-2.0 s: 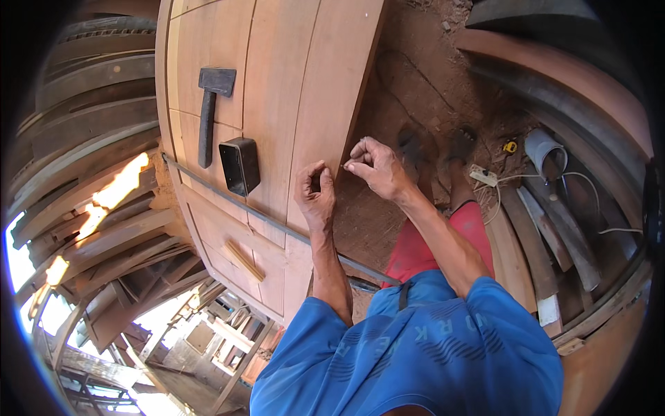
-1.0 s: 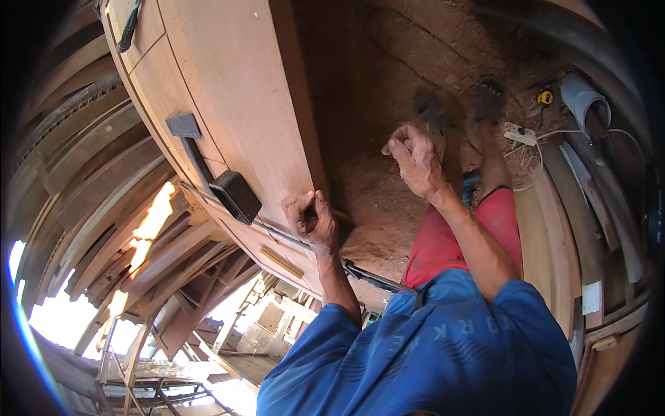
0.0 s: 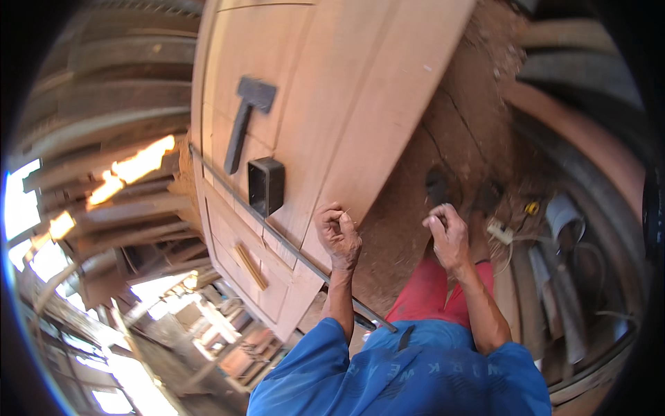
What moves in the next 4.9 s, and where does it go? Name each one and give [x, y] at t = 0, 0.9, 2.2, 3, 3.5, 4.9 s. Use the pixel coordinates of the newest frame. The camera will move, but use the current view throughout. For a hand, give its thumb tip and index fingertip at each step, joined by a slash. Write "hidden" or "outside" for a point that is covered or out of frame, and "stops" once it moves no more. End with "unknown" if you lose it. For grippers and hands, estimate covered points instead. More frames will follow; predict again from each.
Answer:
left hand: [345, 212]/[341, 212] [340, 221]/[330, 218] [347, 215]/[336, 212] [350, 209]/[340, 199] [342, 213]/[337, 210] [287, 237]/[266, 227]
right hand: [434, 217]/[433, 218] [365, 162]/[372, 146] [354, 50]/[347, 20] [367, 127]/[362, 99] [343, 164]/[342, 144] [530, 212]/[539, 213]

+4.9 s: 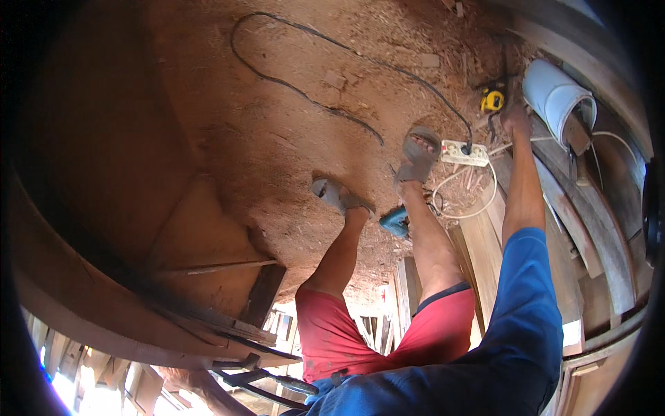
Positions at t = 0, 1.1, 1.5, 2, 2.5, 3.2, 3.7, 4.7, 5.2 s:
small hammer with wooden handle: [509, 92] [511, 105] [395, 283] [165, 352] [188, 333] [224, 335] [192, 348] [181, 384] [190, 381]
left hand: [172, 338]/[155, 335] [161, 318]/[162, 314] [171, 304]/[170, 301] [171, 333]/[171, 331] [176, 311]/[172, 312] [157, 298]/[156, 299] [150, 293]/[151, 290] [166, 305]/[167, 301] [171, 306]/[168, 304]
right hand: [501, 109]/[514, 106] [509, 144]/[511, 140] [384, 330]/[401, 313] [225, 375]/[177, 379] [235, 352]/[217, 349] [263, 350]/[264, 362] [228, 354]/[232, 360] [220, 401]/[216, 390] [230, 399]/[203, 395]

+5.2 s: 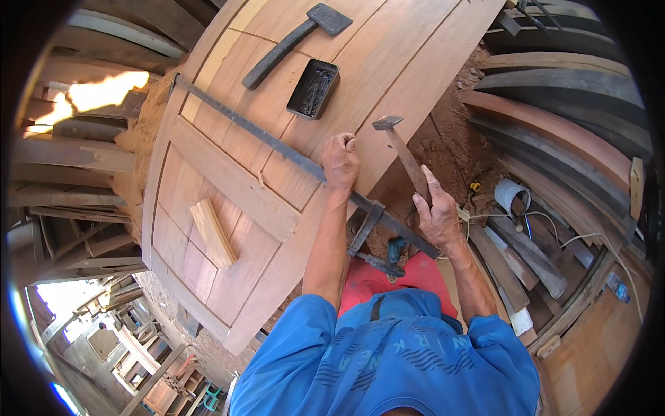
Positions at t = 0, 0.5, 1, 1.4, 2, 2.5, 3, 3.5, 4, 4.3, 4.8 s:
small hammer with wooden handle: [407, 160] [386, 158] [388, 156] [383, 158] [399, 153] [411, 148] [427, 151] [443, 160] [458, 163] [450, 162] [417, 155]
left hand: [352, 141]/[349, 138] [355, 144]/[351, 140] [358, 145]/[353, 140] [357, 144]/[354, 144] [359, 158]/[351, 143] [354, 175]/[341, 156] [243, 148]/[220, 141] [251, 150]/[227, 145] [253, 154]/[236, 150] [248, 153]/[231, 149] [245, 146]/[227, 143]
right hand: [416, 195]/[424, 167] [407, 194]/[401, 160] [411, 192]/[406, 156] [410, 193]/[402, 159] [411, 189]/[407, 155] [416, 192]/[422, 164] [401, 169]/[418, 168] [421, 177]/[438, 169] [436, 182]/[455, 183] [426, 179]/[440, 184] [394, 170]/[413, 171]

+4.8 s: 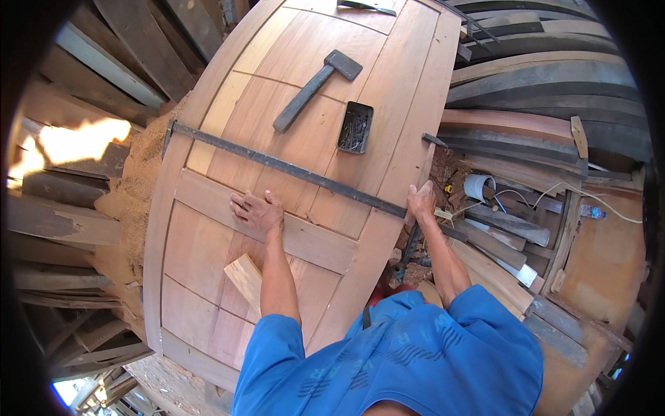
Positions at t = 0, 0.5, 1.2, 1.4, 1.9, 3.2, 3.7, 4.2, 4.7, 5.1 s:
small hammer with wooden handle: [426, 170] [426, 180] [427, 178] [428, 178] [422, 176] [430, 180] [432, 177] [453, 177] [443, 185] [440, 183]
left hand: [267, 193]/[246, 192] [268, 196]/[247, 189] [276, 200]/[252, 190] [274, 199]/[251, 189] [277, 199]/[251, 190] [285, 215]/[258, 205] [224, 178]/[198, 174] [222, 174]/[201, 165] stops
right hand: [413, 186]/[424, 183] [413, 199]/[426, 193] [413, 197]/[427, 195] [416, 195]/[431, 193] [433, 204]/[438, 177] [422, 201]/[423, 202] [418, 204]/[430, 196] [440, 207]/[455, 195] [434, 211]/[448, 197] [425, 213]/[446, 199]

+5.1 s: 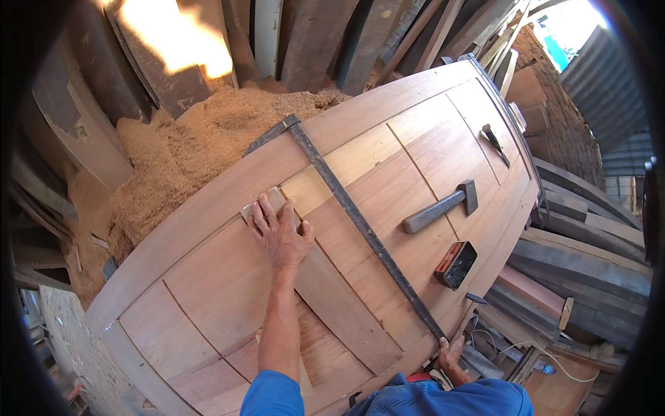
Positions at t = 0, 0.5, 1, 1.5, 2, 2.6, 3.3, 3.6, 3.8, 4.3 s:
small hammer with wooden handle: [464, 320] [460, 321] [470, 308] [466, 313] [466, 315] [463, 315] [473, 313] [471, 314] [465, 305] [481, 261]
left hand: [302, 225]/[288, 201] [297, 223]/[284, 199] [355, 273]/[329, 247] [399, 309]/[389, 296] [400, 307]/[390, 294] [400, 308]/[391, 294] [399, 308]/[390, 294] [398, 309]/[390, 296] [398, 307]/[389, 293] [385, 306]/[375, 292]
right hand: [442, 340]/[461, 333] [437, 339]/[454, 332] [461, 331]/[464, 325] [466, 334]/[476, 316] [468, 332]/[477, 316] [467, 331]/[475, 314] [470, 331]/[481, 316] [467, 331]/[479, 316] [468, 322]/[475, 305] [471, 271]/[469, 271]

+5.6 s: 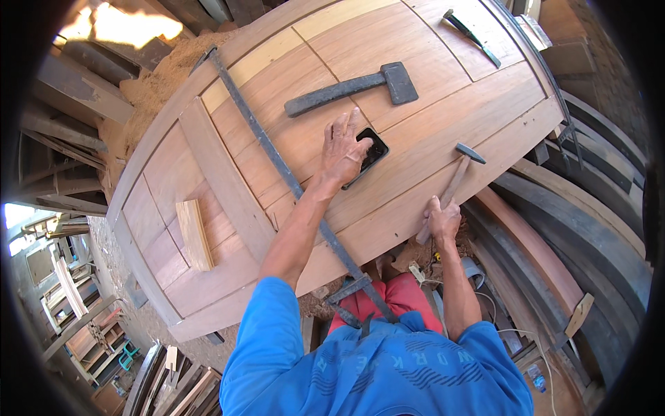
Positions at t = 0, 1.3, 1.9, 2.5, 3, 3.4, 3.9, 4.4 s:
small metal nail: hidden hidden hidden hidden hidden hidden [332, 152] [345, 164]
left hand: [363, 153]/[370, 143] [355, 156]/[356, 147] [341, 140]/[336, 132] [344, 162]/[347, 156] [355, 163]/[361, 152] [355, 157]/[360, 154] [341, 153]/[341, 150] [338, 166]/[337, 160]

